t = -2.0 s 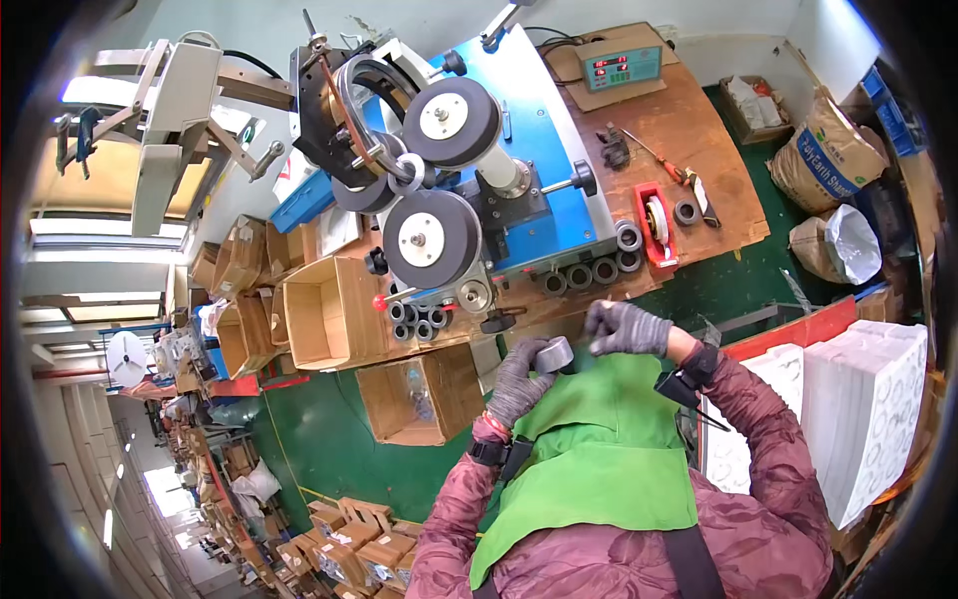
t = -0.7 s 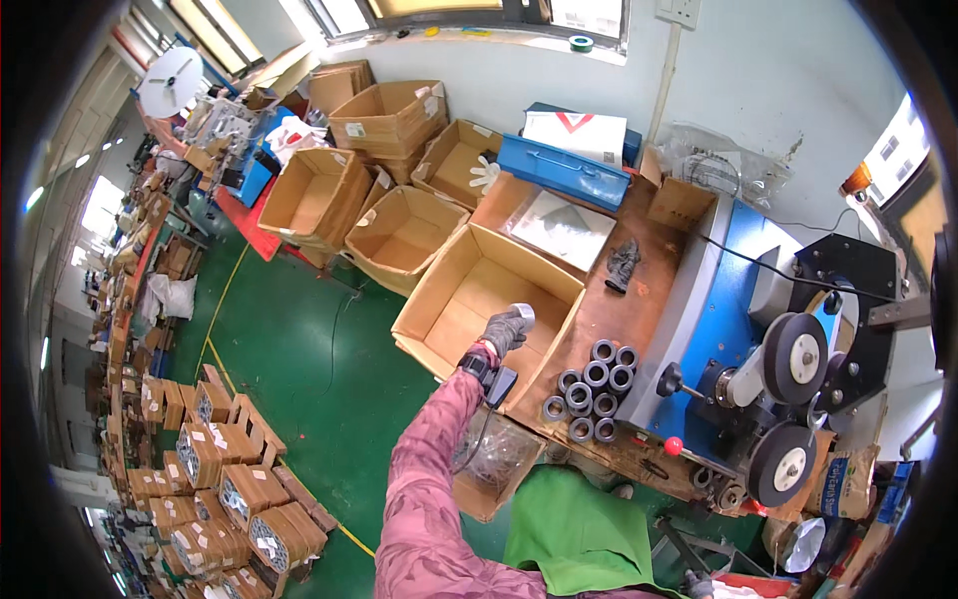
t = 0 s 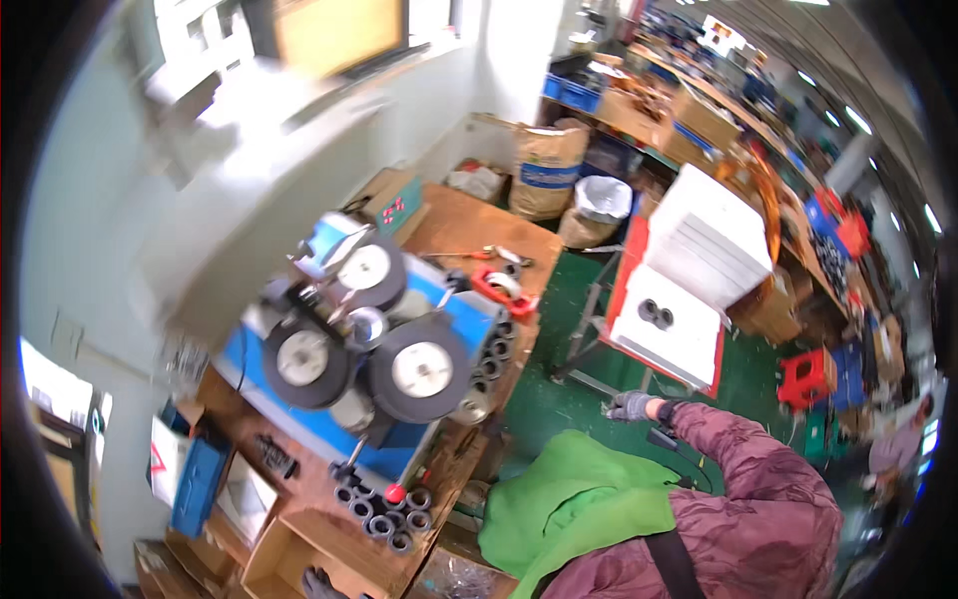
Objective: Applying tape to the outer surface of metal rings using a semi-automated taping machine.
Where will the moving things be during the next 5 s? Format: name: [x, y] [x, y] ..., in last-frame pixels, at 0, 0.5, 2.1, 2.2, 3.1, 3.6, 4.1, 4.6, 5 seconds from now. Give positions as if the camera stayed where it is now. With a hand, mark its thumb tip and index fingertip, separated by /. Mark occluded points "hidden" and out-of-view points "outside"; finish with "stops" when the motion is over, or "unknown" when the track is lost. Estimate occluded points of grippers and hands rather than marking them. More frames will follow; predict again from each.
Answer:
pair of dark metal rings: [656, 314] [656, 314] [605, 404] [596, 413] [563, 296] [527, 282] stops
left hand: [316, 570]/[310, 566] [503, 475]/[500, 473] [498, 554]/[497, 555] [497, 558]/[497, 558] [491, 573]/[492, 573] [550, 556]/[551, 557] [511, 548]/[513, 549] [480, 498]/[478, 497] [580, 378]/[579, 381]
right hand: [609, 417]/[616, 415] [684, 427]/[685, 429] [610, 409]/[606, 393] [599, 419]/[593, 402] [567, 307]/[562, 294] [526, 293]/[529, 284] [561, 330]/[561, 318] [656, 411]/[658, 407] [704, 403]/[703, 407]

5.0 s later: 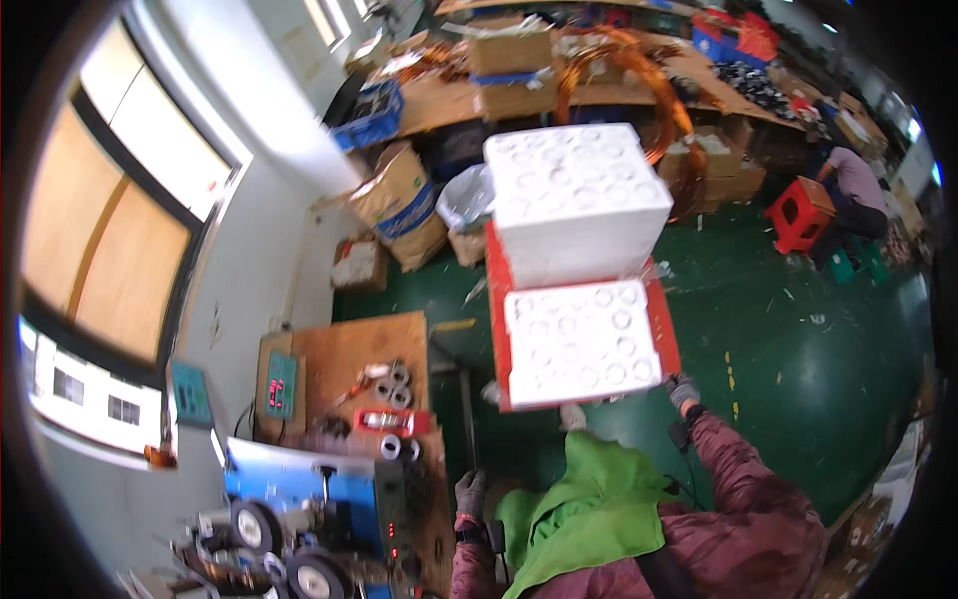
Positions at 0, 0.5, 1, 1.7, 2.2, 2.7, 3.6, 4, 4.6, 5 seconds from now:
empty white foam tray: [581, 341] [576, 349] [578, 338] [587, 334] [585, 330] [592, 327] [586, 322] [539, 327] [562, 166] [562, 167]
left hand: [482, 475]/[485, 474] [513, 400]/[499, 390] [511, 374]/[497, 382] [525, 361]/[508, 355] [514, 358]/[505, 357] [536, 355]/[520, 361] [508, 361]/[499, 365] [406, 412]/[423, 406] [479, 229]/[470, 223] [477, 228]/[468, 225]
right hand: [666, 379]/[669, 380] [637, 370]/[648, 375] [648, 359]/[659, 355] [658, 337]/[660, 351] [656, 325]/[662, 334] [668, 321]/[670, 328] [667, 315]/[669, 324] [638, 341]/[641, 333] [649, 195]/[654, 184] [652, 198]/[653, 191]

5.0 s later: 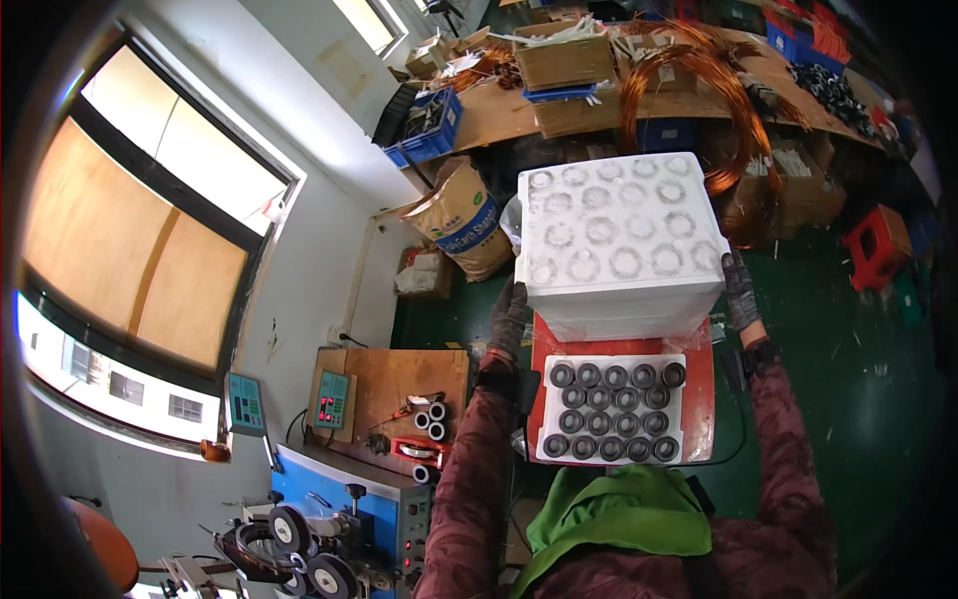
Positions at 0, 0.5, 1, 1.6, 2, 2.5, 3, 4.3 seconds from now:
empty white foam tray: [618, 222] [622, 221] [623, 222] [607, 239] stops
left hand: [519, 286]/[514, 276] [520, 283]/[517, 275] [523, 287]/[520, 281] [530, 462]/[529, 454] outside outside outside outside
right hand: [723, 261]/[726, 247] [727, 263]/[728, 252] [727, 266]/[729, 256] [702, 352]/[696, 351] [522, 521]/[525, 513] [507, 558]/[512, 545] [552, 439]/[554, 428] [629, 386]/[631, 370]

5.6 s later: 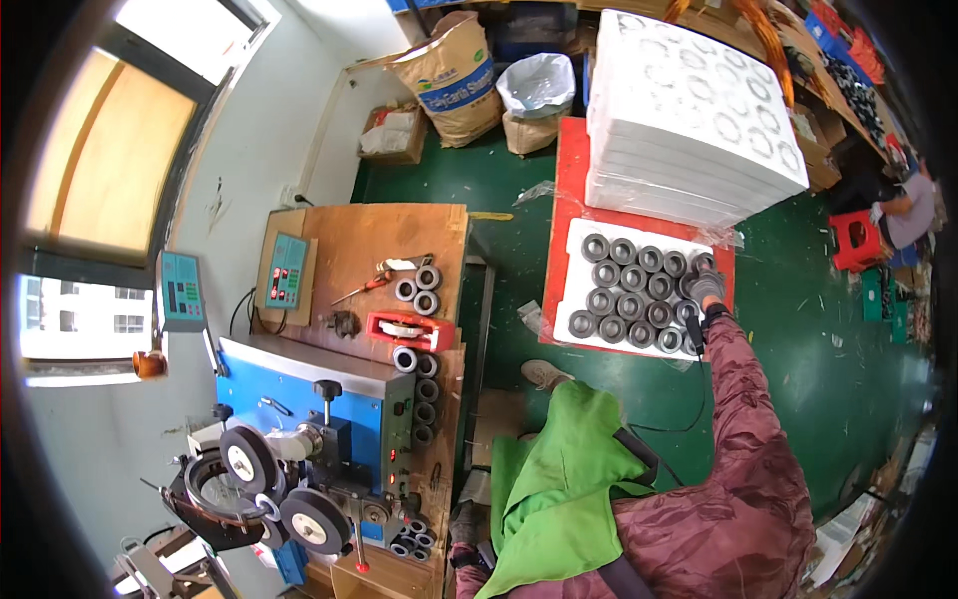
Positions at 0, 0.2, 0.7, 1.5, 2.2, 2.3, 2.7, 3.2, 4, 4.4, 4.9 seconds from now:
left hand: [469, 508]/[469, 506] [470, 512]/[471, 511] [486, 521]/[491, 519] [481, 542]/[486, 539] [482, 549]/[480, 547] [469, 526]/[474, 523] [481, 520]/[485, 516] [494, 536]/[497, 529] [454, 548]/[461, 538] [406, 513]/[411, 491] [410, 517]/[412, 498]
right hand: [684, 278]/[695, 260] [679, 285]/[689, 264] [580, 352]/[578, 335] [613, 349]/[621, 340] [642, 355]/[648, 340] [665, 336]/[672, 333] [547, 352]/[550, 340] [481, 460]/[462, 455] [462, 461]/[451, 445] [530, 388]/[528, 377] [518, 367]/[517, 359]

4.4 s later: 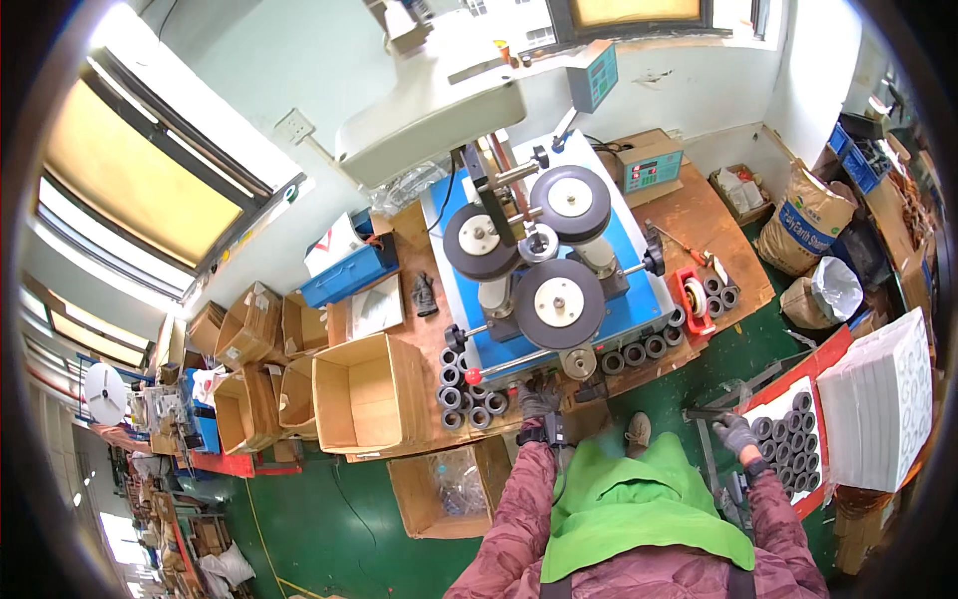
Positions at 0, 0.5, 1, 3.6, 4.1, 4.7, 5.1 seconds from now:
tape-wrapped metal ring: [537, 243] [537, 243] [537, 243] [589, 322] hidden hidden hidden
left hand: [516, 381]/[537, 375] [514, 386]/[530, 379] [484, 392]/[478, 386] [606, 329]/[596, 317] unknown
right hand: [715, 427]/[716, 421] [725, 409]/[725, 405] [691, 364]/[690, 358] [574, 296]/[574, 295] [713, 419]/[709, 426] [748, 457]/[768, 444] [750, 438]/[762, 422]

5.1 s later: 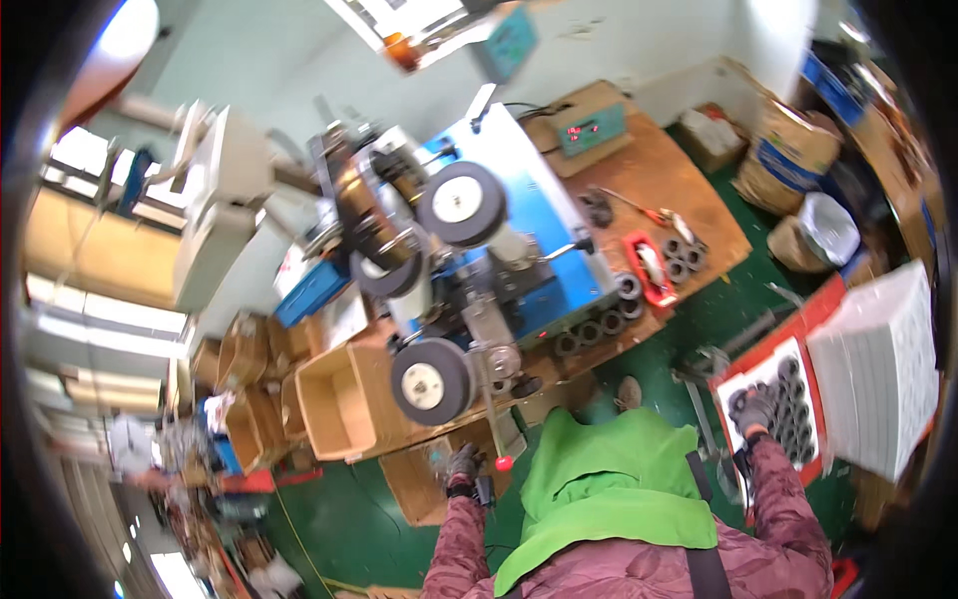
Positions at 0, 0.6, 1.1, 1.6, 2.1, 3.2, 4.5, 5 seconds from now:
bare dark metal ring: [741, 401] [532, 316] [454, 255] [452, 251] [449, 254] stops
left hand: [477, 451]/[474, 444] [452, 452]/[455, 449] [379, 430]/[385, 420] [438, 293]/[450, 279] [475, 269]/[475, 252] [443, 353]/[448, 357] [404, 354]/[400, 343] [379, 361]/[374, 346]
right hand: [736, 410]/[750, 392] [540, 341]/[532, 296] [472, 271]/[458, 234] [475, 268]/[453, 224] [487, 254]/[456, 236] [485, 249]/[456, 235] [298, 154]/[293, 130] [351, 207]/[357, 195]

